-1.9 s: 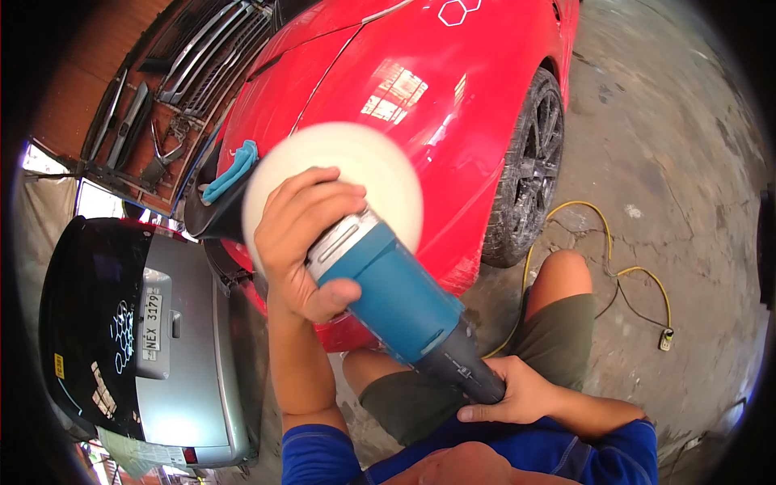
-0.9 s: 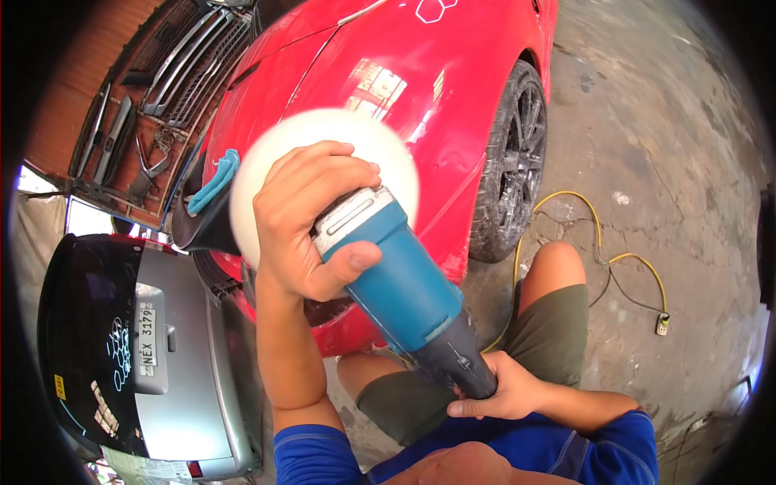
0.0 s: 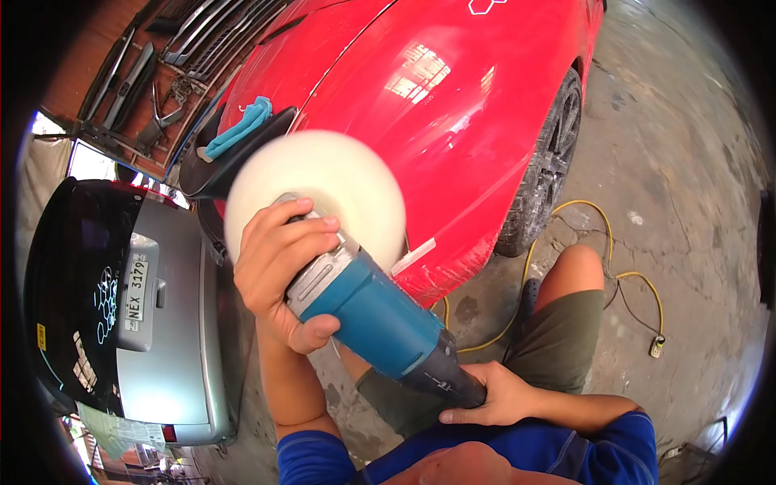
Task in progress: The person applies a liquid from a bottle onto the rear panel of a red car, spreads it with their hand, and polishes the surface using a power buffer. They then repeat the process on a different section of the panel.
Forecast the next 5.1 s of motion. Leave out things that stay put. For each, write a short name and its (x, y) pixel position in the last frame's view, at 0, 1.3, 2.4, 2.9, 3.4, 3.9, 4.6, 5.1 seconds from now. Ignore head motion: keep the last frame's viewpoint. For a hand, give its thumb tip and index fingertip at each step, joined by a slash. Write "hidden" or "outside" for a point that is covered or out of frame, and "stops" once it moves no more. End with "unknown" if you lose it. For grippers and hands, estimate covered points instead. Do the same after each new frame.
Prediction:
blue power buffer with white foam pad: (346, 291) (507, 161) (532, 191) (492, 117) (521, 211) (496, 234) (420, 277) (496, 153)
left hand: (353, 325)/(327, 236) (544, 122)/(532, 90) (567, 172)/(560, 134) (505, 61)/(485, 41) (572, 209)/(556, 153) (558, 241)/(532, 176) (471, 291)/(436, 214) (548, 268)/(489, 204)
right hand: (442, 420)/(447, 396) (502, 376)/(519, 368) (518, 400)/(531, 391) (497, 363)/(508, 351) (516, 403)/(522, 391) (507, 412)/(512, 396) (495, 413)/(495, 388) (531, 374)/(521, 355)

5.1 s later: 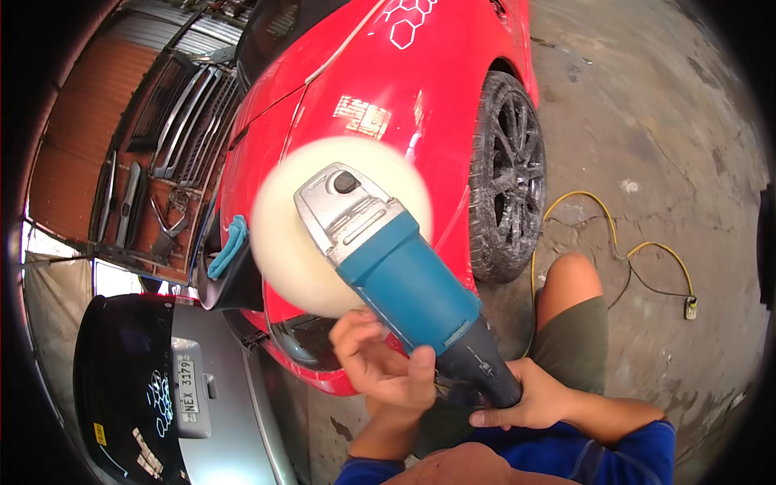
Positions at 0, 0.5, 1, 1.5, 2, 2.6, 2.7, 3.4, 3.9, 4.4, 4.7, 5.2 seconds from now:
blue power buffer with white foam pad: (378, 252) (375, 265) (360, 308) (338, 359) (378, 328) (427, 267) (426, 304) (438, 237) (423, 336) (407, 334) (427, 263) (358, 360)
left hand: (422, 353)/(361, 314) (386, 352)/(430, 279) (371, 389)/(412, 308) (328, 411)/(372, 341) (355, 392)/(406, 318) (416, 337)/(462, 287) (399, 375)/(442, 317) (438, 282)/(477, 255) (393, 383)/(433, 319) (382, 380)/(436, 295) (429, 312)/(456, 272) (383, 395)/(398, 332)
right hand: (472, 423)/(474, 403) (464, 436)/(461, 412) (451, 452)/(469, 436) (436, 464)/(452, 447) (462, 451)/(481, 429) (487, 429)/(508, 416) (477, 445)/(498, 427) (490, 413)/(511, 401) (482, 448)/(493, 422) (478, 431)/(481, 328) (482, 401)/(507, 294) (431, 438)/(428, 337)

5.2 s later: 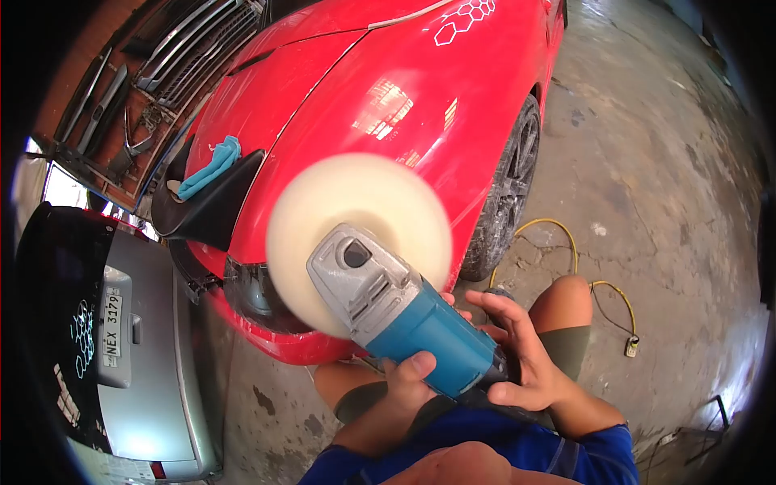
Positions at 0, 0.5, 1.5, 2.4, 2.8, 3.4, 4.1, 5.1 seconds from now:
blue power buffer with white foam pad: (395, 315) (476, 225) (542, 201) (416, 314) (448, 299) (482, 285) (544, 221) (363, 307)
left hand: (426, 357)/(434, 292) (501, 274)/(506, 221) (574, 231)/(570, 204) (428, 363)/(461, 298) (462, 346)/(484, 289) (501, 330)/(513, 276) (564, 253)/(554, 207) (378, 352)/(425, 273)
right hand: (483, 402)/(481, 298) (515, 328)/(532, 230) (579, 282)/(583, 214) (458, 406)/(472, 303) (481, 393)/(504, 291) (511, 375)/(533, 281) (570, 299)/(583, 229) (425, 403)/(422, 295)

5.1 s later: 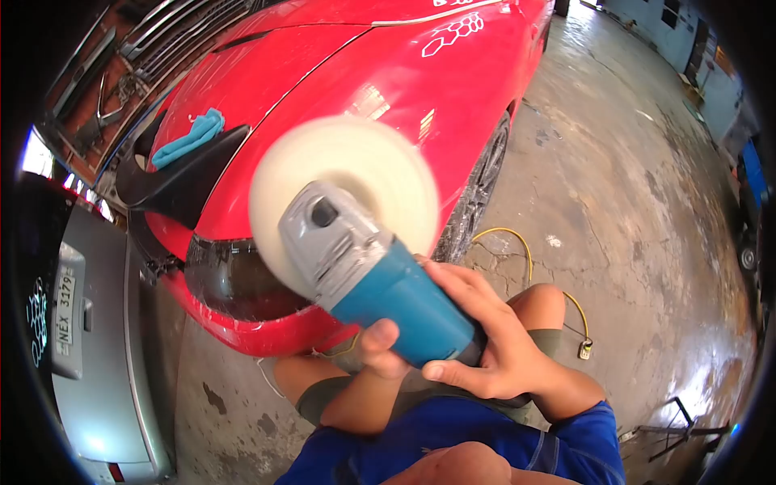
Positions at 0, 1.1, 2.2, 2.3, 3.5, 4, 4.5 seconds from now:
blue power buffer with white foam pad: (367, 276) (528, 186) (477, 166) (487, 162) (458, 195) (483, 210) (466, 199)
left hand: (387, 320)/(421, 251) (552, 206)/(549, 186) (506, 188)/(517, 165) (517, 183)/(523, 162) (490, 218)/(488, 182) (520, 236)/(512, 198) (502, 226)/(500, 192)
right hand: (429, 373)/(432, 262) (562, 249)/(565, 200) (533, 249)/(537, 167) (540, 243)/(543, 164) (515, 277)/(516, 187) (536, 293)/(540, 209) (524, 284)/(526, 194)

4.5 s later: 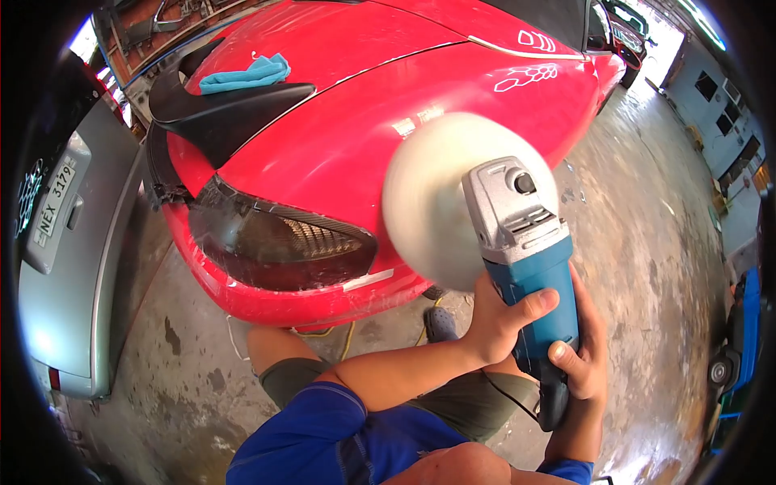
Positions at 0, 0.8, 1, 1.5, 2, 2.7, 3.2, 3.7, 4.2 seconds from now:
blue power buffer with white foam pad: (523, 252) (525, 247) (538, 258) (429, 281) (459, 249) (446, 251) (398, 280) (511, 224) (513, 236)
left hand: (551, 291)/(550, 255) (553, 286)/(551, 250) (566, 295)/(563, 268) (430, 323)/(464, 275) (459, 284)/(471, 251) (469, 318)/(461, 267) (413, 342)/(417, 282) (519, 274)/(514, 235) (516, 284)/(512, 246)
right hand: (553, 347)/(568, 263) (557, 343)/(567, 259) (566, 346)/(574, 276) (480, 381)/(475, 285) (515, 348)/(487, 265) (510, 352)/(465, 275) (465, 379)/(434, 291) (542, 319)/(527, 252) (536, 326)/(520, 264)

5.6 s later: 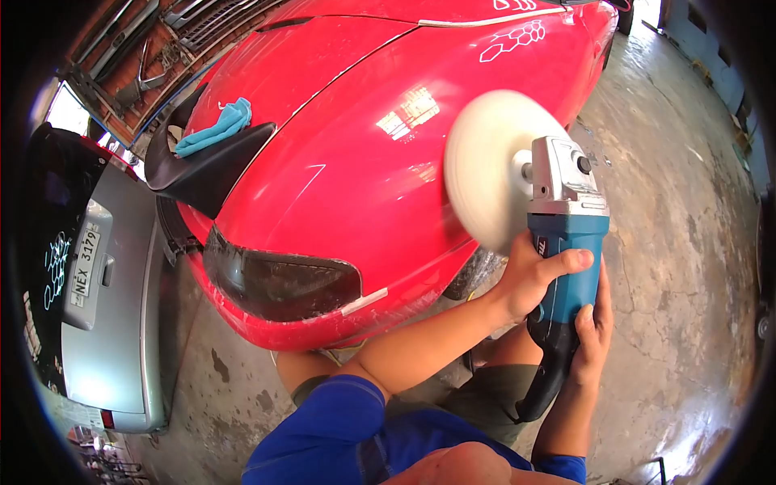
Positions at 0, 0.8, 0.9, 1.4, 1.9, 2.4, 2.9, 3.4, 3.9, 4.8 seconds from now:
blue power buffer with white foam pad: (563, 224) (423, 270) (459, 253) (565, 237) (499, 266) (426, 318) (553, 276) (540, 289) (350, 331) (364, 338)
left hand: (584, 253)/(584, 232) (422, 331)/(490, 264) (461, 313)/(511, 255) (584, 274)/(592, 246) (504, 320)/(540, 269) (427, 372)/(473, 301) (563, 313)/(572, 270) (549, 331)/(564, 289) (347, 388)/(402, 295) (356, 394)/(410, 318)

